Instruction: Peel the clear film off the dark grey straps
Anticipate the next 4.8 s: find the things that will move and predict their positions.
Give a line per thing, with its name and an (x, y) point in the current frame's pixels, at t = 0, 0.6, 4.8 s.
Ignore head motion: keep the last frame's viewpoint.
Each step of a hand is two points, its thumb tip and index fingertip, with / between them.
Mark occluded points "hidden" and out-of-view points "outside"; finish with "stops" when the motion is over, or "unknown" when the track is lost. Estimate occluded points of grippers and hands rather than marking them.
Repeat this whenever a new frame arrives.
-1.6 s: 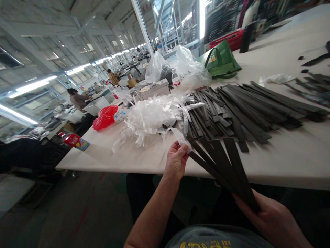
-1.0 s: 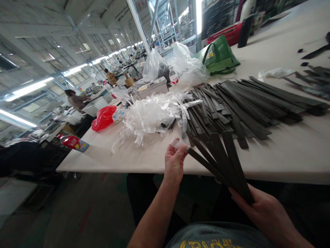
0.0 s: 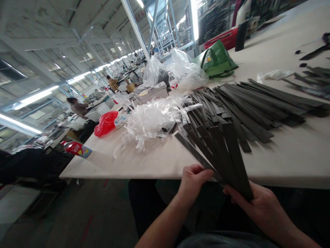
bunch of dark grey straps: (223, 160) (216, 159) (248, 182)
clear film strip: (205, 165) (206, 172) hidden
left hand: (211, 170)/(211, 172) (195, 158)/(196, 155) (184, 142)/(184, 144)
right hand: (227, 188)/(228, 191) (221, 184)/(221, 186) unknown

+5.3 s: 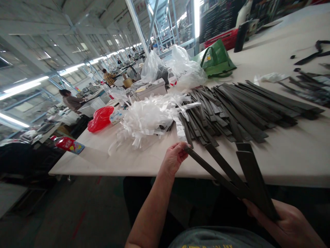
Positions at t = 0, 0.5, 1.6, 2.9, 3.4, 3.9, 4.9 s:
bunch of dark grey straps: (242, 179) (234, 164) (217, 159) hidden (261, 146) (229, 132) (192, 128)
clear film strip: (181, 132) (192, 140) (209, 169) hidden hidden hidden hidden
clear film strip: hidden hidden (185, 133) (183, 131) (181, 130) (177, 135) (199, 158)
left hand: (184, 142)/(184, 144) (212, 159)/(213, 155) (198, 157)/(200, 156) (184, 139)/(181, 139) (183, 136)/(180, 135) (178, 134)/(180, 139) (206, 176)/(207, 179)
right hand: (246, 205)/(251, 216) (229, 185)/(232, 196) (216, 179)/(220, 190) unknown

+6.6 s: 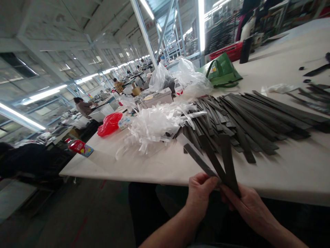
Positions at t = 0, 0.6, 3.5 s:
bunch of dark grey straps: (218, 164) (209, 170) (247, 163)
clear film strip: (192, 150) (209, 182) hidden
left hand: (212, 172)/(214, 173) (190, 159)/(191, 156) (188, 155)/(187, 158)
right hand: (220, 187)/(225, 201) (214, 188)/(219, 199) (241, 179)/(233, 183)

